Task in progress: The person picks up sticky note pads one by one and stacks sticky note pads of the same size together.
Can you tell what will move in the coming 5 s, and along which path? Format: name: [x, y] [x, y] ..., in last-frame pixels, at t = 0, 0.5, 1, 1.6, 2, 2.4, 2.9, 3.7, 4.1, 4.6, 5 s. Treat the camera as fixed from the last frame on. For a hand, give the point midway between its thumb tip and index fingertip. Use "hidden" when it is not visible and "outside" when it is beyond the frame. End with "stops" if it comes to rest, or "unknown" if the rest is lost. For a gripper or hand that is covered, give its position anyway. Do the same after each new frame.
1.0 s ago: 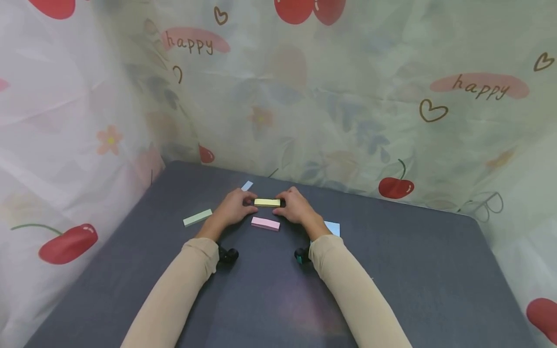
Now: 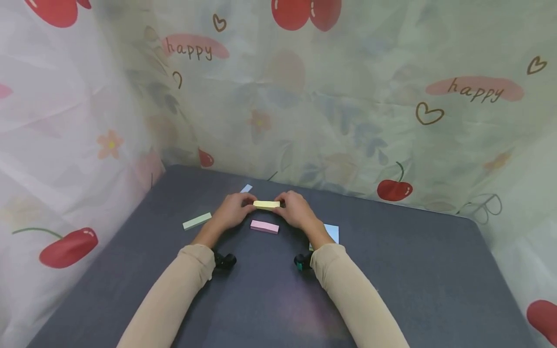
narrow yellow sticky note pad: [266, 204] [266, 203] [267, 209] [267, 212] [268, 214] [265, 210] [266, 208] [266, 213] [266, 219] stops
left hand: [258, 202] [257, 202] [258, 206] [258, 208] [259, 210] [257, 206] [257, 204] [257, 208] [257, 215] [258, 219] [257, 220]
right hand: [274, 205] [274, 203] [274, 208] [273, 213] [274, 212] [272, 213] [270, 216] [272, 214] [273, 216] [273, 220] [273, 222]

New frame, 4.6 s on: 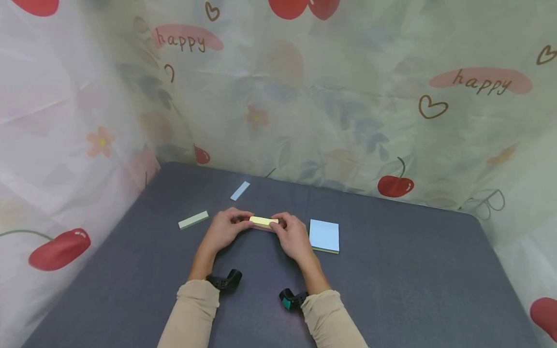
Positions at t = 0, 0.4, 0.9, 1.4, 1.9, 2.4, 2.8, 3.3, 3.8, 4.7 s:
narrow blue sticky note pad: [240, 190] [240, 190] [240, 190] [240, 190] [240, 190] [240, 190] [240, 190] [240, 190] [243, 192] [268, 205]
left hand: [255, 217] [255, 218] [255, 219] [255, 220] [248, 202] [239, 185] [237, 192] [238, 194] [239, 195] [259, 207]

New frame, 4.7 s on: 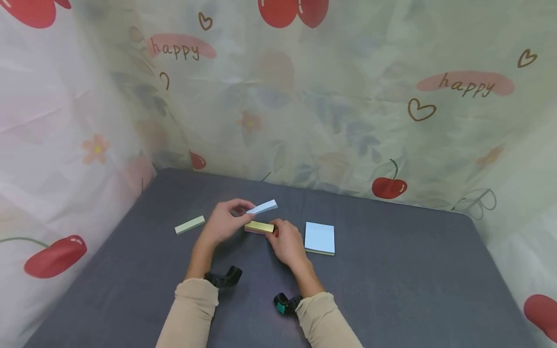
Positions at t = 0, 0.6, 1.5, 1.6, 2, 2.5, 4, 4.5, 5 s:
narrow blue sticky note pad: [263, 208] [263, 213] [262, 214] [262, 214] [259, 210] [260, 213] [260, 223] stops
left hand: [255, 210] [257, 215] [256, 214] [256, 214] [253, 210] [253, 211] [253, 219] stops
right hand: [268, 227] [268, 226] [271, 212] [270, 212] [265, 218] [268, 216] [270, 225] stops

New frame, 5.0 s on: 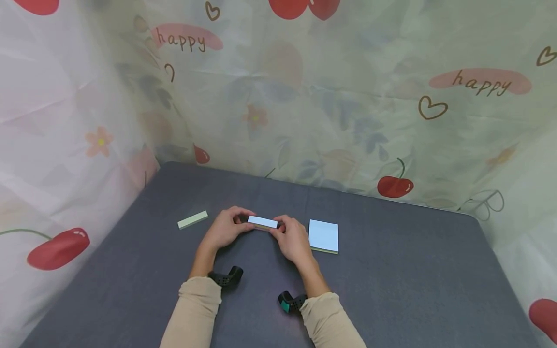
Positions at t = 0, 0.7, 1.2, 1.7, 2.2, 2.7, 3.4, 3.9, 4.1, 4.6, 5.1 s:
narrow green sticky note pad: [192, 219] [192, 219] [192, 219] [192, 219] [192, 219] [192, 219] [194, 219] [203, 213] [208, 209] [220, 202] [246, 197]
left hand: [256, 218] [256, 219] [256, 212] [245, 208] [221, 207] [202, 209] [195, 218] [200, 212] [204, 208] [217, 201] [240, 196]

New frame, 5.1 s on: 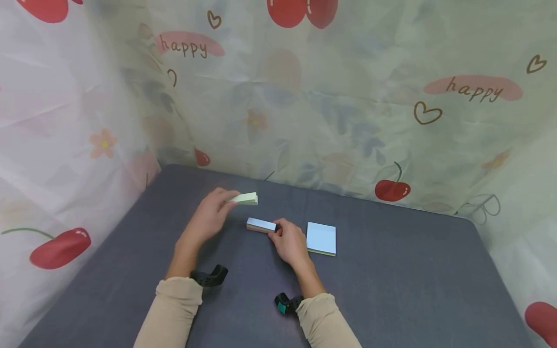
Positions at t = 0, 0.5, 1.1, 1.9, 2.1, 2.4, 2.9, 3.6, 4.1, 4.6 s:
narrow green sticky note pad: [245, 198] [257, 202] [255, 206] [261, 214] [262, 212] [262, 213] [262, 211] [260, 205] [261, 211] [261, 215]
left hand: [239, 198] [252, 201] [250, 205] [258, 213] [258, 213] [257, 213] [257, 208] [257, 205] [257, 210] [257, 214]
right hand: [271, 226] [271, 226] [272, 221] [268, 213] [269, 214] [267, 212] [267, 213] [265, 214] [269, 211] [270, 216]

